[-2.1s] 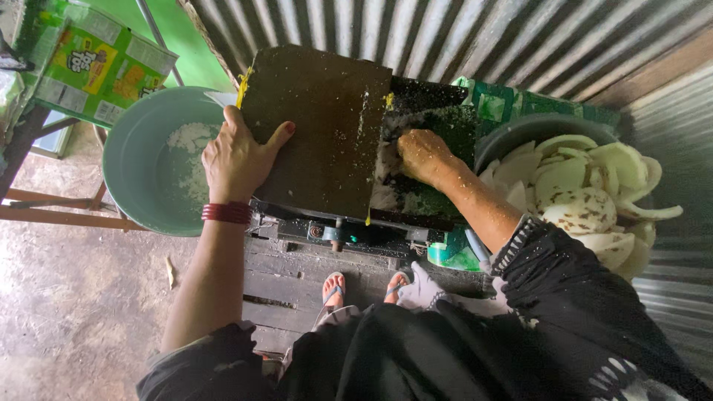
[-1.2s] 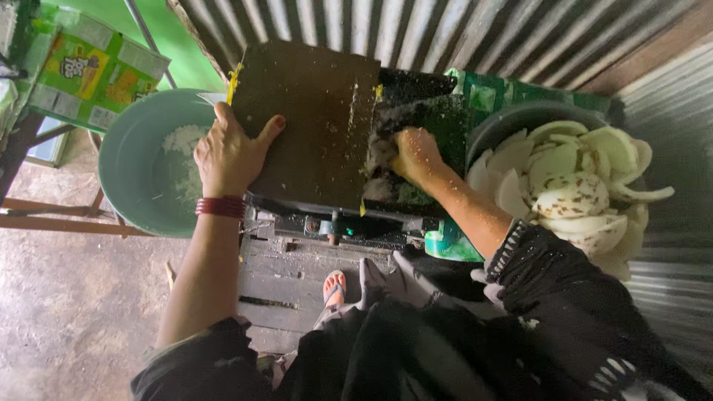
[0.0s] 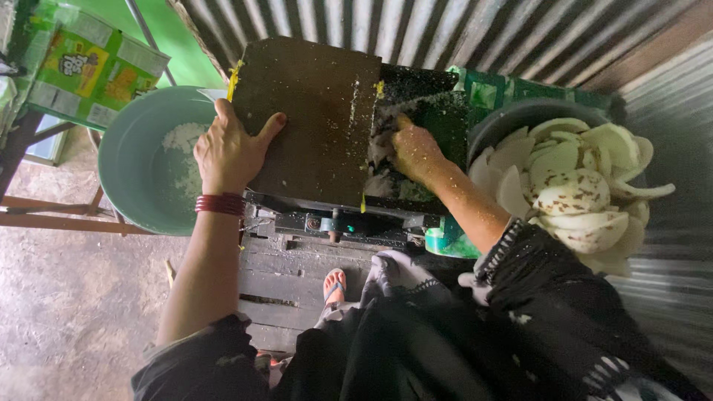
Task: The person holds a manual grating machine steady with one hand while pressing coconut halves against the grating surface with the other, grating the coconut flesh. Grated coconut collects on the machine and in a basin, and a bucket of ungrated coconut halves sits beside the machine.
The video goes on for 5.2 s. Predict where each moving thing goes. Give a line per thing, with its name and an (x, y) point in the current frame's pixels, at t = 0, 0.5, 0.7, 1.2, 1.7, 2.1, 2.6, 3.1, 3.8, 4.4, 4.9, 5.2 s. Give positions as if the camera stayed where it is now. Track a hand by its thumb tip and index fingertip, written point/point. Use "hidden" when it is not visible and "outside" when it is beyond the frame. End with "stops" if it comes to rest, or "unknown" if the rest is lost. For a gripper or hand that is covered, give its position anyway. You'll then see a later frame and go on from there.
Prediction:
white coconut piece: hidden hidden hidden hidden hidden hidden hidden hidden (511, 108) (388, 132) (383, 140) (386, 141)
right hand: (398, 156)/(402, 150) (392, 152)/(398, 150) (395, 150)/(399, 149) (405, 152)/(405, 151) (396, 158)/(398, 159) (391, 153)/(394, 154) (395, 171)/(393, 159) (457, 137)/(452, 132) (533, 130)/(523, 111) (391, 151)/(392, 113) (384, 157)/(389, 118) (401, 156)/(400, 136)

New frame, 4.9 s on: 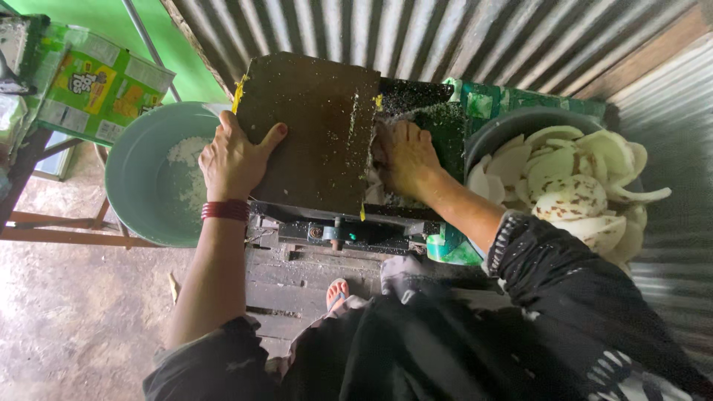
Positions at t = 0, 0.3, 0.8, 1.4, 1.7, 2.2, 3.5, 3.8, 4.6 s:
white coconut piece: (382, 150) (386, 151) (380, 159) (385, 155) (381, 157) (379, 163) (381, 154) (379, 154) (378, 184)
right hand: (384, 166)/(388, 129) (400, 165)/(399, 146) (386, 173)/(387, 152) (404, 168)/(400, 158) (401, 166)/(391, 154) (395, 170)/(390, 158) (393, 156)/(394, 137) (394, 161)/(395, 150) (382, 190)/(390, 188)

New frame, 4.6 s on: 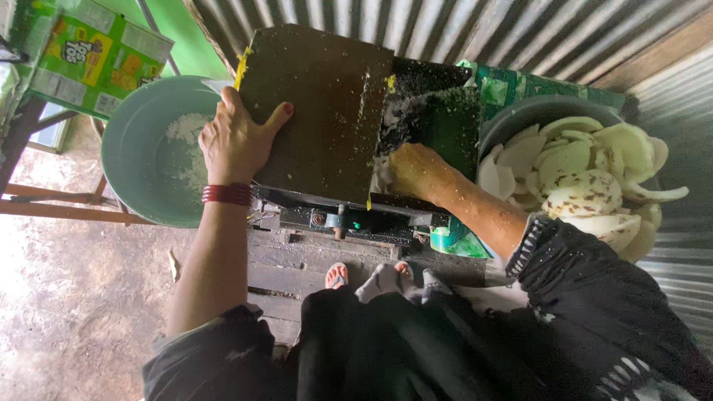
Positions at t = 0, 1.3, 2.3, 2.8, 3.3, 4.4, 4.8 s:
white coconut piece: (384, 170) (385, 152) (383, 151) hidden hidden hidden hidden
white coconut piece: hidden hidden hidden hidden hidden (538, 121) (393, 140)
left hand: (290, 109)/(233, 103) (287, 109)/(228, 101) (290, 109)/(233, 104) (290, 108)/(231, 102) (289, 109)/(229, 101) (282, 106)/(218, 93) (286, 105)/(230, 99)
right hand: (389, 177)/(397, 175) (407, 158)/(409, 158) (389, 160)/(397, 153) (400, 158)/(398, 157) (392, 156)/(391, 155) (532, 129)/(546, 115) (414, 153)/(412, 147)

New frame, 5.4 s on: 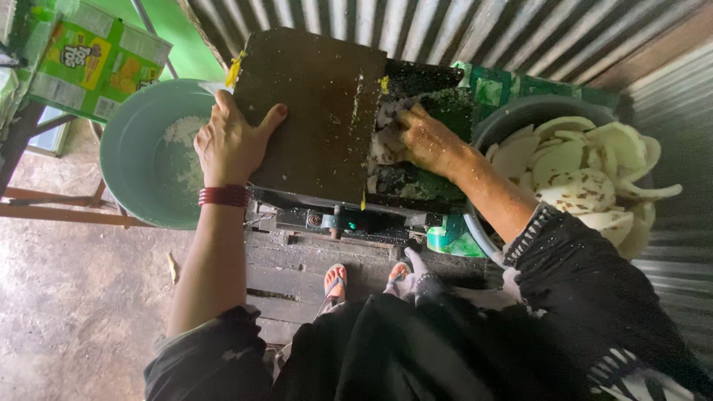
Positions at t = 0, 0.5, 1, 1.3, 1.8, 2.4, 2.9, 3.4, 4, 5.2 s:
white coconut piece: (389, 140) (383, 146) (383, 143) (385, 148) (382, 154) (378, 157) (378, 151) (376, 161) hidden hidden
right hand: (399, 156)/(394, 141) (391, 163)/(393, 145) (397, 154)/(392, 141) (402, 149)/(408, 141) (399, 157)/(403, 151) (387, 163)/(390, 153) (401, 155)/(401, 154) (391, 165)/(390, 162) (466, 123)/(468, 116) (441, 133)/(411, 116)

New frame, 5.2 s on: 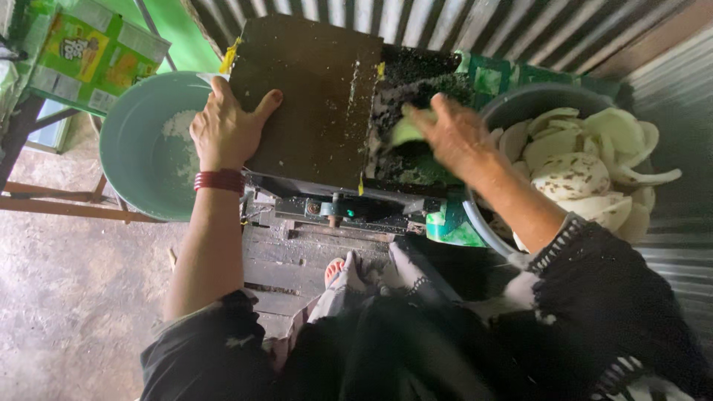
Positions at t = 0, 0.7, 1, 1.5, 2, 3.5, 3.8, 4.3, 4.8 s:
white coconut piece: (410, 129) (394, 132) (391, 135) (385, 142) (385, 132) (381, 141) (378, 148) (388, 142) (384, 140)
right hand: (439, 123)/(409, 106) (398, 143)/(398, 110) (393, 144)/(398, 115) (387, 151)/(387, 124) (401, 146)/(410, 130) (398, 151)/(393, 142) (393, 156)/(390, 155) (416, 141)/(416, 143) (407, 146)/(405, 144)

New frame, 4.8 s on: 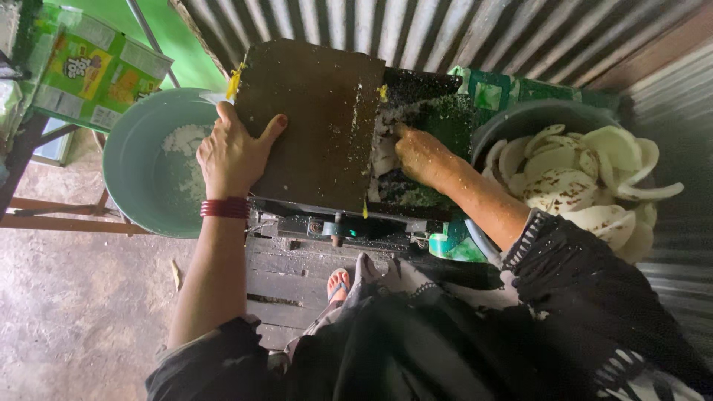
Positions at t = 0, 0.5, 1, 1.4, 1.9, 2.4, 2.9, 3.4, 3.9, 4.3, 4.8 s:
bunch of white coconut pieces: hidden hidden hidden hidden hidden hidden hidden hidden (557, 122) (406, 140) (394, 141)
left hand: (285, 121)/(228, 117) (286, 121)/(231, 118) (286, 118)/(230, 115) (283, 117)/(225, 111) (286, 119)/(228, 114) (286, 119)/(228, 115) (272, 121)/(217, 118) (270, 120)/(216, 117) (276, 118)/(215, 114) (281, 116)/(223, 111) (282, 117)/(222, 111)
right hand: (408, 159)/(407, 157) (398, 162)/(399, 158) (391, 162)/(389, 158) (410, 154)/(409, 154) (399, 159)/(401, 160) (388, 169)/(390, 165) (470, 118)/(467, 116) (547, 143)/(543, 133) (571, 135)/(596, 109) (406, 162)/(389, 137) (394, 164)/(392, 123)

